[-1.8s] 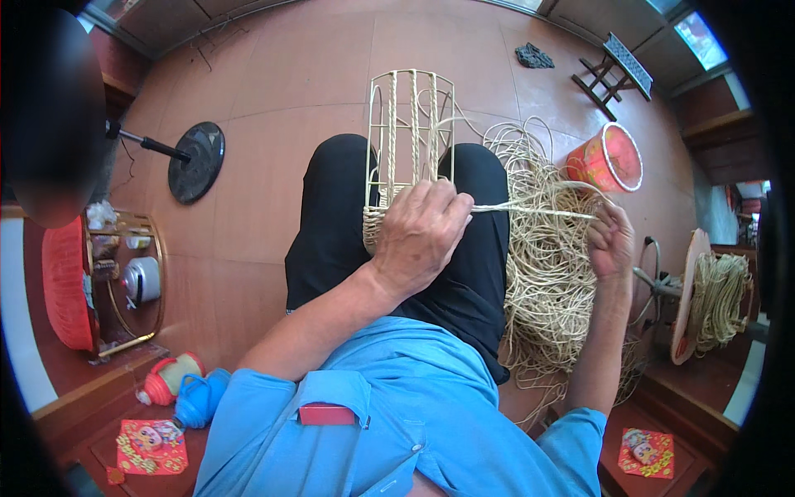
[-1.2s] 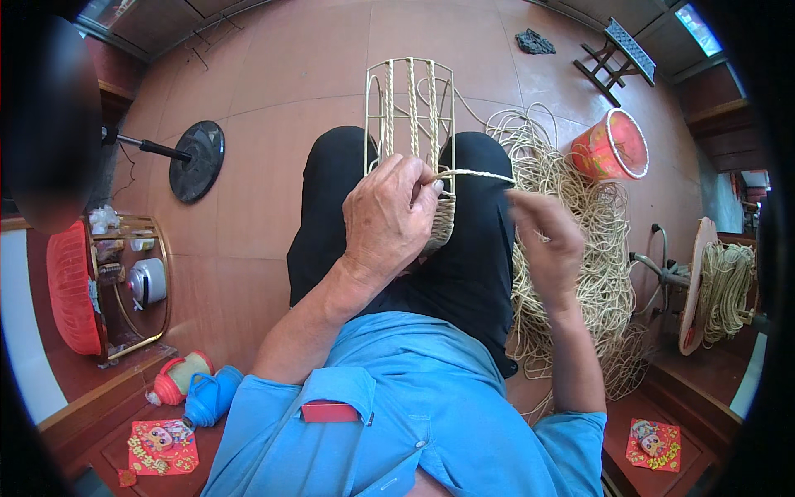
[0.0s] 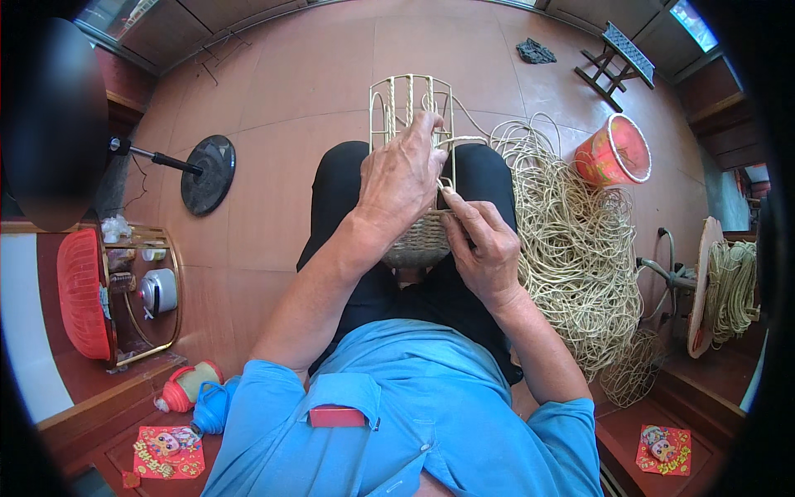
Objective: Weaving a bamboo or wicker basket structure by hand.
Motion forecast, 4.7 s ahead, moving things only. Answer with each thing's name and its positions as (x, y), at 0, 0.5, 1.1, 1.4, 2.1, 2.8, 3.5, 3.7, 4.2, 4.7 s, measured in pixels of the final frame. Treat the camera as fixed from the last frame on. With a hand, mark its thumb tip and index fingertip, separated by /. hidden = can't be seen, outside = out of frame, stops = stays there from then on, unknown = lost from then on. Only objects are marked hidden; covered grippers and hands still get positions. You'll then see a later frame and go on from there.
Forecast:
twisted straw-colored weaving strand: (462, 138) (460, 149) (428, 171) (444, 164) (440, 163) (384, 185) (248, 193) (219, 236) (331, 182) (327, 175)
left hand: (436, 150)/(432, 127) (415, 202)/(429, 170) (374, 178)/(375, 166) (404, 136)/(401, 130) (396, 164)/(397, 152) (342, 187)/(347, 176) (187, 193)/(192, 197) (154, 222)/(159, 229) (370, 193)/(375, 196) (375, 196)/(386, 203)
right hand: (449, 218)/(449, 190) (452, 217)/(451, 198) (427, 223)/(418, 196) (418, 235)/(411, 193) (418, 235)/(412, 197) (418, 233)/(412, 211) (377, 211)/(393, 214) (365, 212)/(382, 215) (380, 209)/(396, 214) (402, 208)/(397, 199)

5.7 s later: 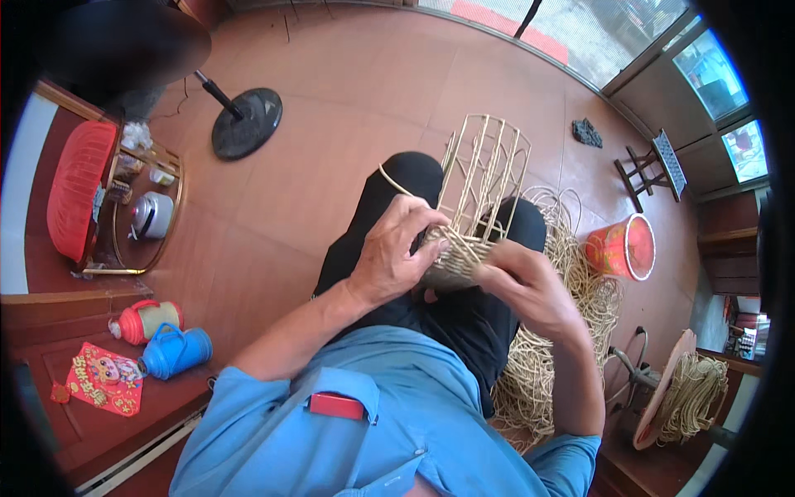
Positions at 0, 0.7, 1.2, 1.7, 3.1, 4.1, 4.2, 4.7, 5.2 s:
twisted straw-colored weaving strand: (435, 226) (519, 309) (512, 298) (512, 301) (510, 307) (584, 181) (595, 189) (496, 189) (485, 191)
left hand: (441, 231)/(440, 219) (433, 211)/(433, 214) (433, 212)/(435, 218) (434, 212)/(438, 217) (435, 213)/(433, 217) (469, 217)/(463, 215) (471, 216)/(465, 216) (471, 217)/(466, 213) (460, 222)/(468, 212)
right hand: (487, 268)/(495, 281) (511, 254)/(508, 247) (459, 224)/(455, 210) (462, 225)/(454, 209) (449, 229)/(457, 225) (638, 185)/(642, 176) (642, 181)/(655, 169) (505, 208)/(509, 163) (490, 203)/(487, 158)

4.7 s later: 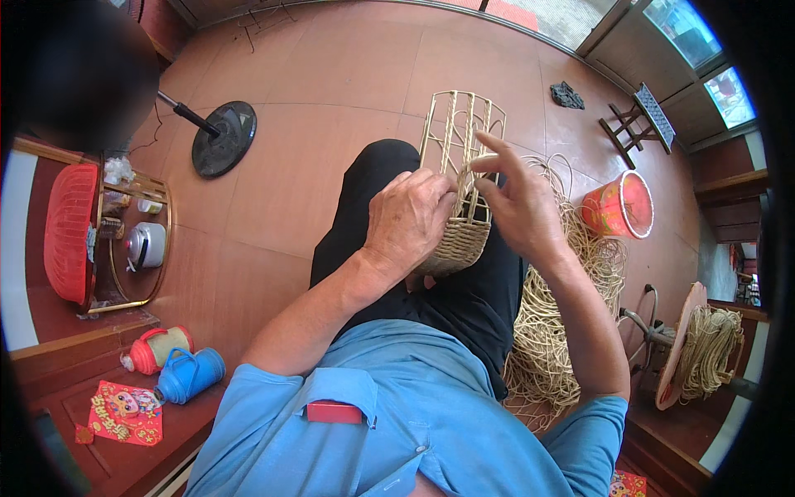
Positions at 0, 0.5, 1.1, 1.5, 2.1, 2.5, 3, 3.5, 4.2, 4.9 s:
twisted straw-colored weaving strand: (475, 163) (464, 166) (483, 134) (477, 133) (474, 138) (470, 136) (471, 128) (472, 129) (472, 145) (587, 245)
left hand: (453, 196)/(447, 191) (442, 202)/(449, 191) (441, 210)/(443, 200) (430, 214)/(440, 210) (391, 214)/(404, 201) (449, 240)/(478, 218) (455, 236)/(479, 215) (450, 226)/(474, 213) (449, 224)/(469, 219) (502, 237)/(498, 231)
right hand: (487, 181)/(484, 134) (470, 178)/(462, 131) (480, 213)/(486, 178) (485, 223)/(495, 212) (494, 218)/(506, 213) (497, 212)/(509, 203) (491, 215)/(500, 186) (487, 219)/(501, 183) (494, 219)/(508, 208) (662, 252)/(661, 253)

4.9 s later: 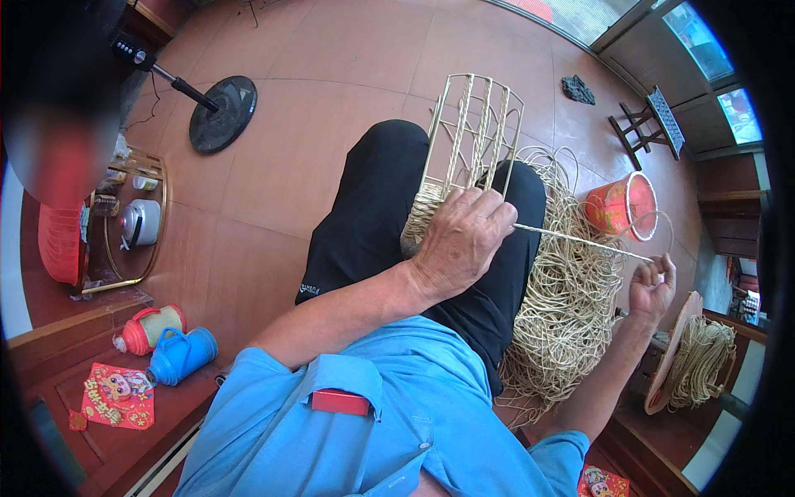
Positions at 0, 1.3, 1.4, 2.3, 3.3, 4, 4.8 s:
twisted straw-colored weaving strand: (590, 242) (514, 156) (515, 157) (485, 175) (491, 184) (472, 171) (284, 176)
left hand: (508, 229)/(505, 223) (494, 155)/(488, 146) (490, 155)/(487, 142) (429, 182)/(446, 142) (449, 156)/(448, 137) (407, 166)/(416, 154) (218, 145)/(220, 149)
right hand: (665, 258)/(664, 259) (481, 222)/(488, 200) (481, 222)/(488, 201) (482, 223)/(483, 201) (445, 222)/(453, 188) (447, 224)/(450, 201) (410, 195)/(422, 203)

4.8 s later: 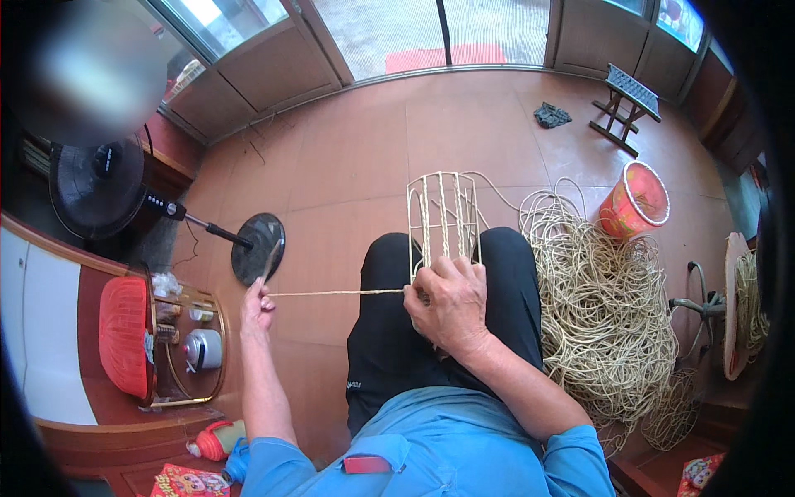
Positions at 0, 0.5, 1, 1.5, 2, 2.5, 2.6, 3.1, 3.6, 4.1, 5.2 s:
twisted straw-colored weaving strand: (323, 292) (381, 257) (395, 235) (413, 238) (414, 235) (415, 232) (415, 229) (416, 237) (429, 237) (413, 196) (413, 204)
left hand: (260, 275)/(262, 277) (411, 272)/(419, 279) (415, 270)/(421, 273) (414, 272)/(422, 275) (416, 272)/(424, 273) (417, 274)/(421, 267) (417, 275)/(421, 264) (420, 279)/(419, 267) (421, 264)/(421, 264) (418, 266)/(422, 269) (416, 269)/(426, 261)
right hand: (413, 288)/(425, 291) (418, 280)/(430, 282) (425, 280)/(434, 279) (439, 279)/(435, 271) (438, 281)/(436, 274) (440, 283)/(437, 275) (439, 280)/(435, 272) (431, 287)/(420, 270) (634, 142)/(595, 110) (458, 274)/(452, 256) (441, 274)/(435, 263)

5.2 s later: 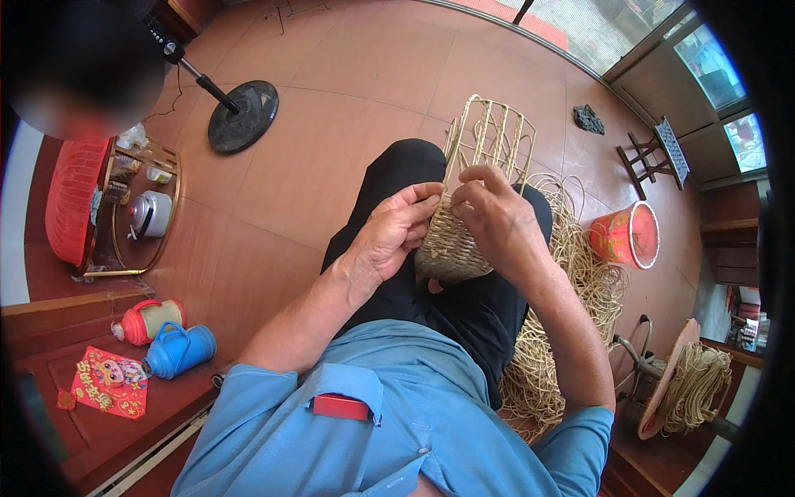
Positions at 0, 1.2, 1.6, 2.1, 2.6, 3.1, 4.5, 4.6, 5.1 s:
twisted straw-colored weaving strand: (461, 127) (450, 149) (529, 214) (534, 161) (526, 144) (521, 119) (478, 123) stops
left hand: (434, 193)/(444, 190) (439, 198)/(443, 192) (456, 209)/(456, 203) (476, 195)/(468, 192) (471, 203)/(470, 196) (466, 211)/(464, 203) (477, 233)/(497, 221) (475, 231)/(497, 222) (465, 213)/(486, 215)
right hand: (463, 210)/(461, 196) (460, 219)/(464, 205) (573, 227)/(578, 207) (531, 193)/(530, 164) (487, 178)/(493, 133) (498, 210)/(499, 181) (505, 227)/(518, 184) (504, 228)/(518, 183) (509, 232)/(524, 214)

